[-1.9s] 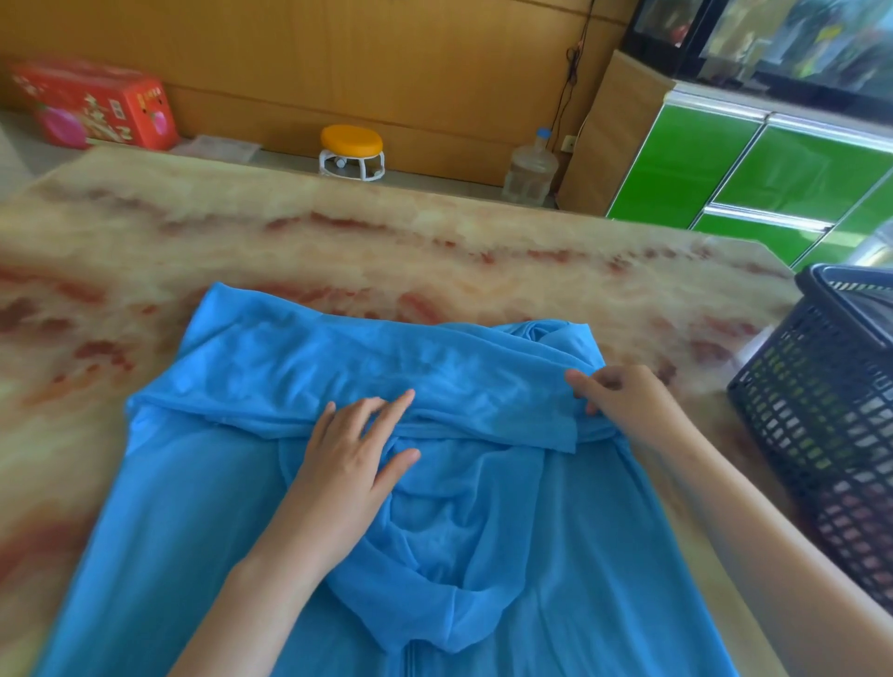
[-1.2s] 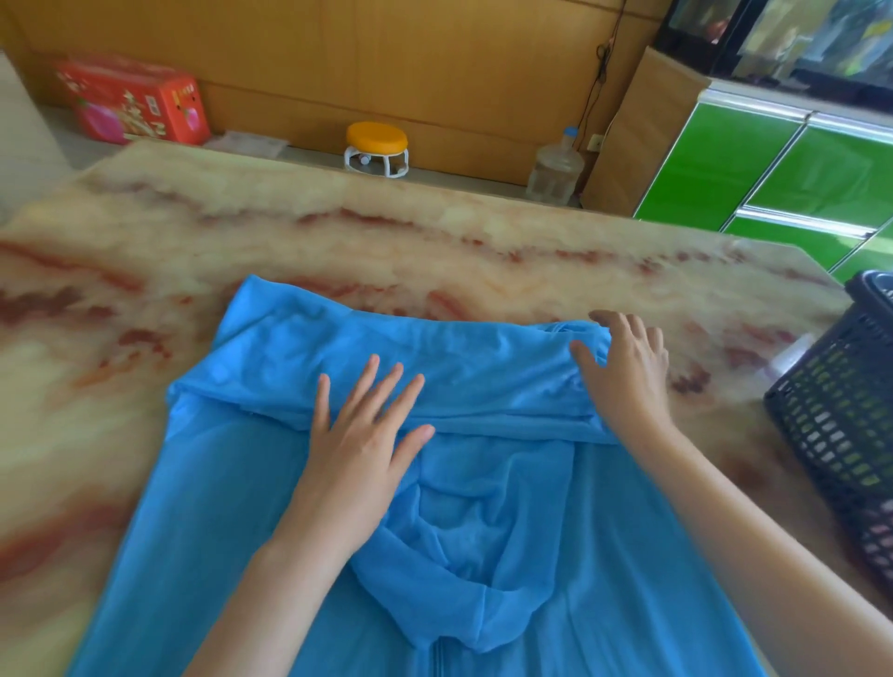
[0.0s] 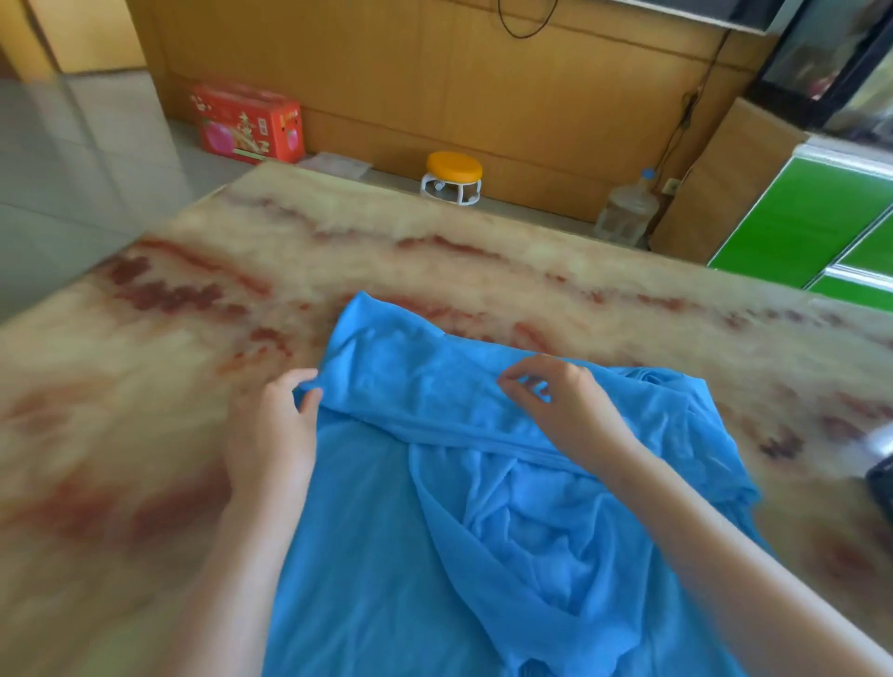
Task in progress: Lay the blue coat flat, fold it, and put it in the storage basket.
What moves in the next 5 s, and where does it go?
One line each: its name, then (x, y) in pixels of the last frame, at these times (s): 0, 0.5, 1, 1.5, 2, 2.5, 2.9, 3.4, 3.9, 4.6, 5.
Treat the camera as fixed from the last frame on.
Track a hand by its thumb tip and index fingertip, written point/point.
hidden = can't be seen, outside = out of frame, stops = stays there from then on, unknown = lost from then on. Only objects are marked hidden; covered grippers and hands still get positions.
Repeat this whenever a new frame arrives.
blue hooded coat: (488, 530) (447, 514) (451, 518) (507, 526) (600, 529) (580, 534) (573, 529) (596, 546) (572, 532) (605, 655) outside
left hand: (313, 387)/(314, 367) (294, 402)/(291, 393) (313, 385)/(308, 381) (433, 395)/(428, 376) (603, 457)/(601, 435) (552, 486)/(520, 451) (546, 486)/(519, 445) (563, 502)/(529, 411) (542, 561)/(532, 492) outside outside
right hand: (504, 382)/(500, 383) (339, 314)/(351, 301) (341, 317)/(340, 308) (454, 312)/(452, 315) (577, 360)/(595, 365) (495, 357)/(507, 332) (512, 334)/(528, 328) (520, 363)/(525, 329) (477, 330)/(479, 330) (541, 523)/(582, 484) (540, 664)/(573, 574)

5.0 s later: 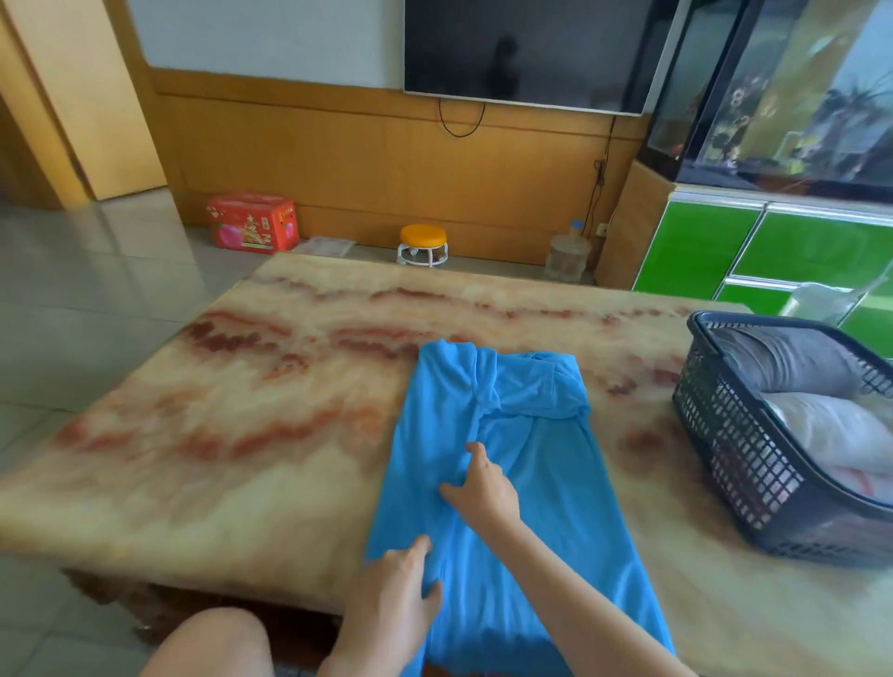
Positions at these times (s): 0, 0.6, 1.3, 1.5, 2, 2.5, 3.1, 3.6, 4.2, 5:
blue hooded coat: (509, 468) (517, 482) (505, 488) (503, 486) (506, 466) (491, 473) (519, 474) (466, 442) (474, 447) (464, 432)
left hand: (445, 562)/(434, 532) (429, 595)/(428, 560) (377, 545)/(387, 513) (377, 553)/(394, 528) (437, 533)/(433, 522) (467, 510)/(457, 506) (547, 388)/(549, 382) (583, 393)/(551, 368) (487, 355)/(487, 367) (450, 369)/(440, 348)
right hand: (447, 481)/(468, 446) (475, 521)/(488, 480) (487, 546)/(482, 504) (496, 548)/(491, 507) (473, 507)/(469, 496) (492, 434)/(498, 437) (587, 448)/(605, 454) (575, 457)/(584, 460) (493, 436)/(491, 416) (442, 451)/(436, 428)

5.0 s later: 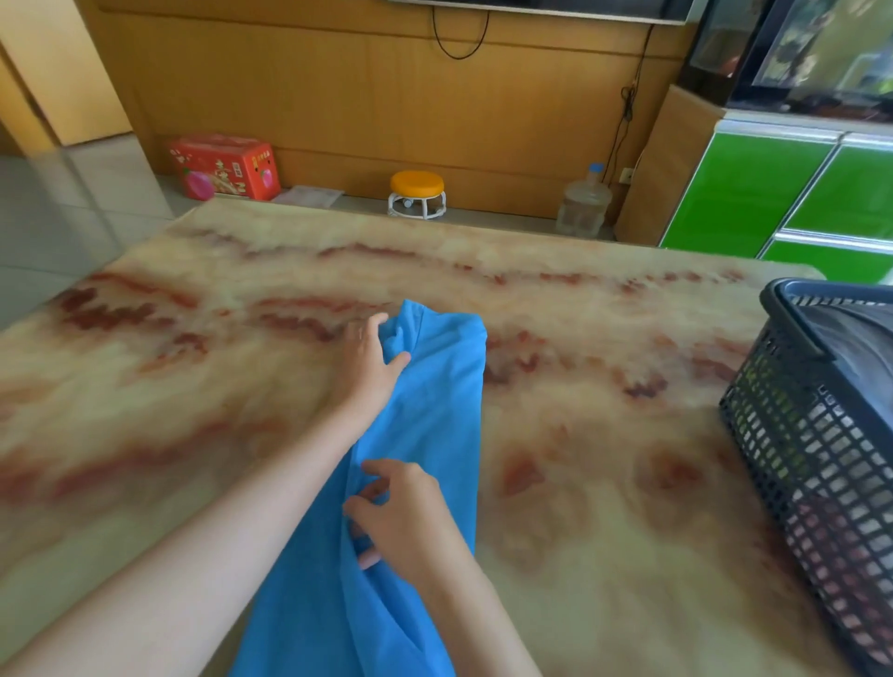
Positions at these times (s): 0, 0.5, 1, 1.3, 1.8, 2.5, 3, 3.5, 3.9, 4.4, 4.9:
blue hooded coat: (412, 454) (397, 522) (361, 600) (338, 642) (333, 634) outside outside outside outside (360, 570) (369, 549)
left hand: (402, 358)/(390, 328) (337, 599)/(427, 567) outside outside outside outside outside outside outside (274, 623)/(264, 608) (249, 606)/(250, 615)
right hand: (364, 497)/(364, 454) (442, 637)/(448, 621) outside outside outside outside outside outside outside (450, 676)/(479, 645) (508, 630)/(480, 630)

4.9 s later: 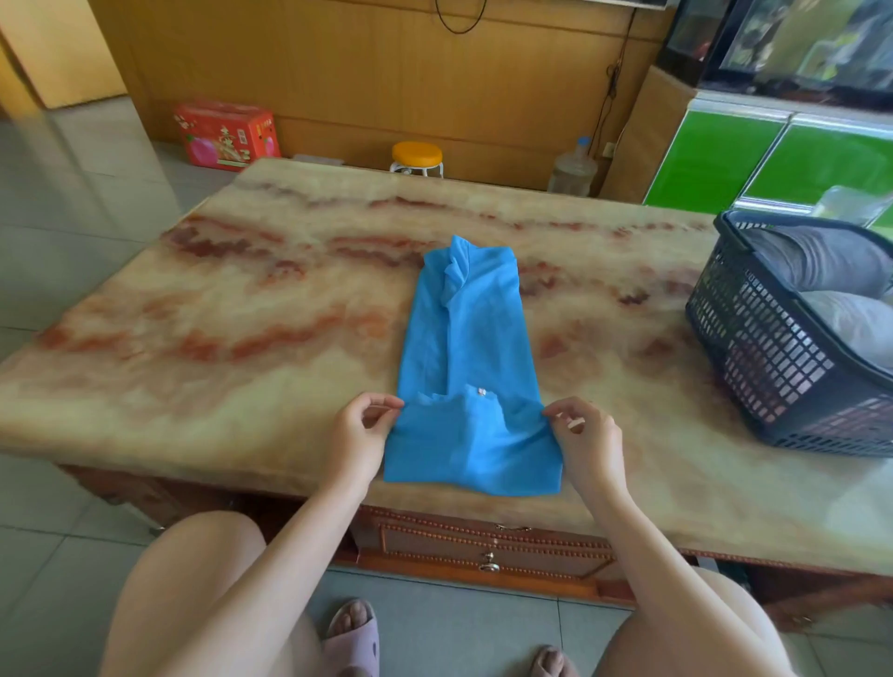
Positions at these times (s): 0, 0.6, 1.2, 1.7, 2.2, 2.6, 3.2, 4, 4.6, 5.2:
blue hooded coat: (470, 370) (470, 362) (470, 368) (469, 365) (467, 361) (470, 356) (469, 320) (471, 321) (470, 316) (461, 365)
left hand: (395, 407)/(402, 406) (386, 422)/(419, 431) (460, 444)/(433, 422) (436, 448)/(426, 400) (452, 471)/(458, 417) (450, 466)/(455, 411) (446, 331)/(416, 349) (436, 348)/(438, 320) (433, 372)/(438, 350) (437, 373)/(418, 397)
right hand: (557, 414)/(542, 412) (558, 423)/(527, 423) (504, 456)/(508, 405) (473, 493)/(465, 421) (474, 463)/(470, 411) (508, 460)/(497, 418) (515, 335)/(512, 356) (499, 369)/(496, 353) (501, 379)/(497, 353) (509, 385)/(526, 412)

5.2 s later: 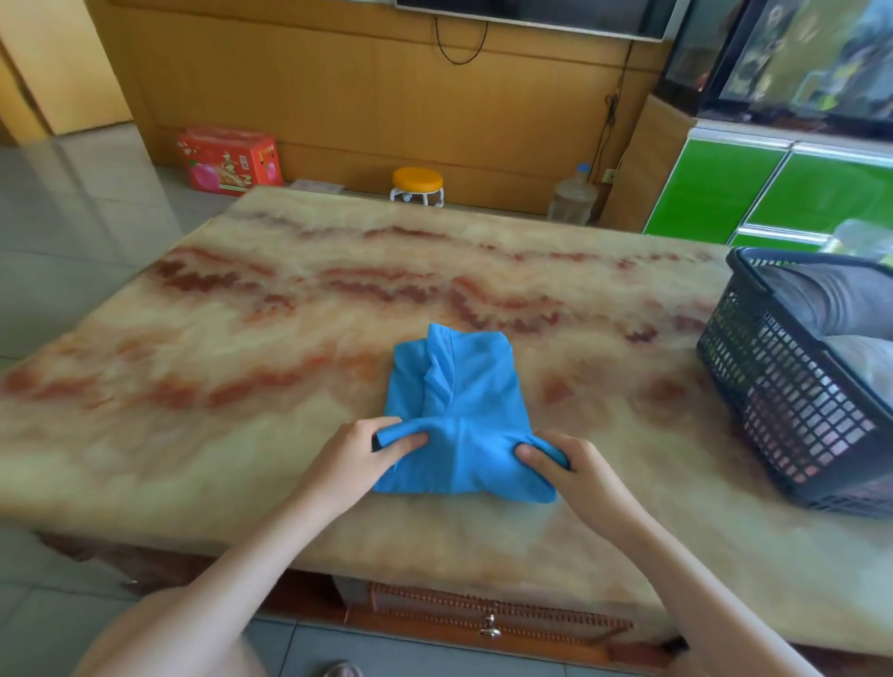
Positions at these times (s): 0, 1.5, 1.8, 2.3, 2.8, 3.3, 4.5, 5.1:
blue hooded coat: (458, 419) (460, 418) (459, 435) (462, 434) (458, 430) (460, 434) (635, 398) outside
left hand: (431, 431)/(410, 453) (424, 424)/(423, 420) (422, 402)/(386, 427) (435, 438)/(446, 401) (424, 424)/(438, 400) (428, 431)/(429, 403) (601, 397)/(583, 339) outside
right hand: (511, 444)/(530, 472) (500, 433)/(506, 444) (497, 407)/(525, 439) (498, 413)/(523, 414) (489, 427)/(477, 410) (486, 442)/(478, 413) (685, 420)/(666, 353) outside

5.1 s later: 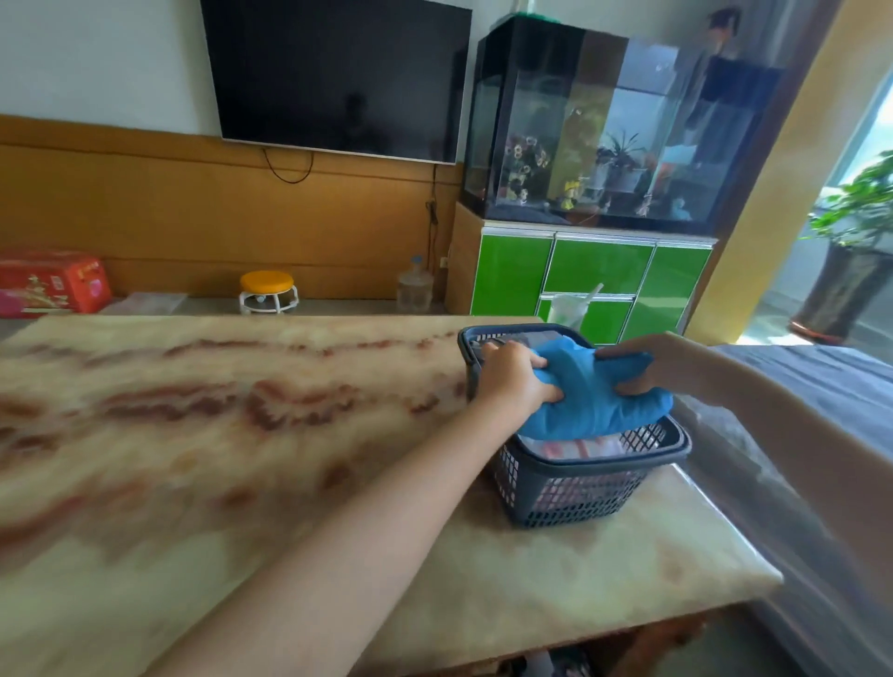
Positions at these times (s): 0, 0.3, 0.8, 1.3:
blue hooded coat: (589, 394) (595, 429) (588, 446) (587, 440)
left hand: (565, 391)/(541, 356) (572, 428)/(547, 403) (562, 456)/(541, 426) (570, 450)/(540, 420)
right hand: (620, 397)/(592, 361) (623, 430)/(601, 405) (616, 465)/(596, 444) (618, 459)/(597, 431)

